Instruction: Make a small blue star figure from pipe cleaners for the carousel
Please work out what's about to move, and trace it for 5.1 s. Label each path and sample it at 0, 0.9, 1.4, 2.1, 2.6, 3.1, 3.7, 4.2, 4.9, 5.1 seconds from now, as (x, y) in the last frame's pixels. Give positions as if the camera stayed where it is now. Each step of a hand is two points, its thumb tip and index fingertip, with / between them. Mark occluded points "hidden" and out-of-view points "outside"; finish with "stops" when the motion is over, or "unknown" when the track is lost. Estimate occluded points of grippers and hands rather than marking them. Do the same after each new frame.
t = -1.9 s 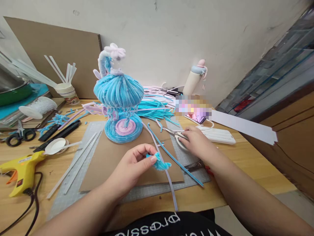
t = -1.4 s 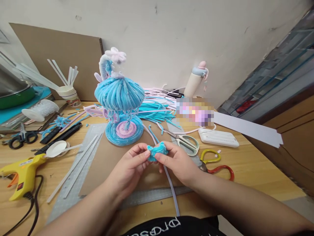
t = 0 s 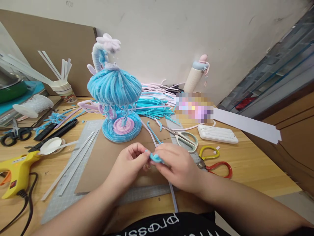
small blue pipe cleaner star: (156, 158) (163, 161) (163, 157) (164, 164) (163, 160) (157, 154) (154, 150) (155, 152) (155, 149) (154, 149)
left hand: (153, 152)/(149, 155) (157, 169)/(154, 171) (157, 166)/(159, 167) (161, 167)/(152, 176) (156, 159)/(147, 168) (151, 149)/(143, 159) (151, 149)/(155, 148) (152, 148)/(151, 150) (154, 153)/(149, 159) (154, 153)/(147, 158)
right hand: (156, 162)/(155, 166) (159, 171)/(168, 171) (161, 161)/(164, 161) (160, 168)/(163, 167) (159, 161)/(160, 163) (161, 146)/(154, 146) (160, 143)/(156, 149) (160, 140)/(156, 145) (155, 152)/(152, 151) (153, 152)/(151, 151)

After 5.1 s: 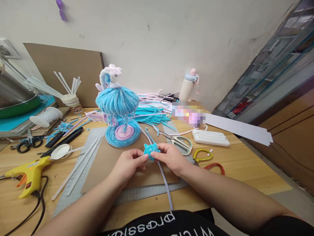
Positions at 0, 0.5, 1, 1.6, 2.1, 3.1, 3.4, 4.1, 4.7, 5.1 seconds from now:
small blue pipe cleaner star: (151, 151) (149, 152) (150, 159) (152, 156) (152, 159) (154, 154) (154, 154) (149, 150) (146, 152) (146, 154)
left hand: (151, 155)/(145, 160) (148, 151)/(148, 149) (152, 155)/(150, 152) (148, 150)/(148, 154) (150, 154)/(148, 160) (148, 157)/(149, 156) (149, 158)/(150, 156) (149, 152)/(150, 151) (145, 149)/(147, 146) (149, 152)/(147, 152)
right hand: (149, 154)/(149, 153) (151, 153)/(149, 152) (149, 157)/(151, 159) (151, 152)/(152, 152) (150, 156)/(152, 155) (154, 152)/(155, 155) (154, 153)/(153, 154) (152, 152)/(153, 151) (192, 105)/(192, 106) (193, 109)/(196, 107)

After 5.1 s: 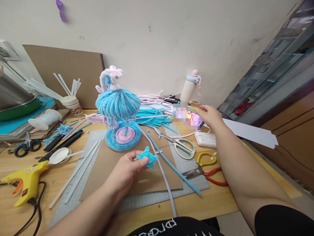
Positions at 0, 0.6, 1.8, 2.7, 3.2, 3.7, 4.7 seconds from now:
left hand: (151, 157)/(149, 156) (148, 151)/(146, 154) (151, 158)/(148, 154) stops
right hand: (196, 110)/(198, 108) (193, 113)/(196, 113) (203, 105)/(199, 112) (193, 115)/(195, 113) stops

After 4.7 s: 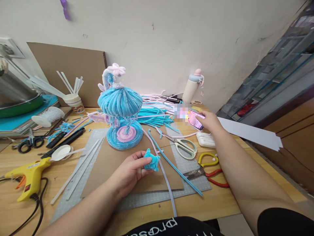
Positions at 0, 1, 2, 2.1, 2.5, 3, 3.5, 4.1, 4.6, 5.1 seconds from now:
small blue pipe cleaner star: (152, 161) (147, 153) (151, 156) (151, 157) (150, 154) (150, 155) (150, 155) (150, 157) (150, 156) (151, 153)
left hand: (153, 158)/(151, 155) (151, 157)/(141, 158) (155, 165)/(148, 154) (155, 165)/(148, 155) (155, 160)/(148, 150) (155, 161)/(148, 151) (154, 161)/(148, 150) (156, 164)/(147, 153) (155, 163)/(147, 153) (151, 155)/(149, 152)
right hand: (196, 116)/(197, 114) (149, 157)/(151, 157) (153, 161)/(153, 150) (153, 161)/(154, 151) (153, 161)/(152, 148) (152, 162)/(152, 149) (152, 160)/(153, 149) (153, 162)/(152, 151) (152, 163)/(152, 151) (154, 155)/(153, 148)

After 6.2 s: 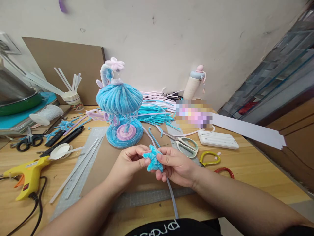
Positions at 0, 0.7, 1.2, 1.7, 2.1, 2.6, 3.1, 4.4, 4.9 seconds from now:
small blue pipe cleaner star: (154, 159) (153, 154) (153, 152) (153, 156) (152, 155) (154, 156) (154, 162) (153, 151) (152, 157)
left hand: (151, 161)/(148, 158) (150, 154)/(147, 149) (150, 151)/(151, 153) (152, 154)/(152, 155) (152, 153)/(153, 150) (150, 152)/(153, 148) (151, 160)/(153, 155) (145, 145)/(149, 141) (150, 154)/(153, 148)
right hand: (156, 155)/(151, 161) (156, 153)/(153, 159) (156, 149)/(153, 151) (153, 155)/(151, 156) (154, 154)/(149, 155) (156, 150)/(149, 153) (156, 161)/(148, 161) (157, 146)/(152, 149) (154, 152)/(149, 152)

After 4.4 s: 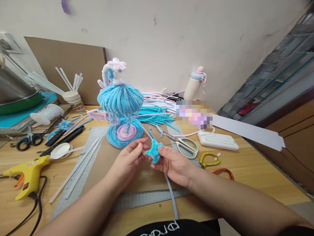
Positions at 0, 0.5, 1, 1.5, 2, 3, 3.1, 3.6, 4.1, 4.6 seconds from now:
small blue pipe cleaner star: (154, 151) (153, 157) (152, 165) (149, 171) (153, 159) (153, 155) (153, 155) (151, 166) (150, 172) (153, 158)
left hand: (146, 145)/(150, 141) (151, 154)/(154, 148) (153, 157)/(153, 158) (152, 156)/(154, 160) (152, 156)/(154, 150) (143, 143)/(149, 142) (149, 151)/(150, 146) (152, 159)/(155, 155) (152, 160)/(151, 165) (151, 153)/(150, 155)
right hand: (158, 146)/(153, 149) (155, 153)/(150, 152) (155, 159)/(149, 165) (152, 165)/(148, 170) (154, 156)/(149, 159) (156, 152)/(150, 150) (157, 151)/(151, 150) (155, 161)/(150, 164) (153, 167)/(148, 169) (156, 158)/(152, 155)

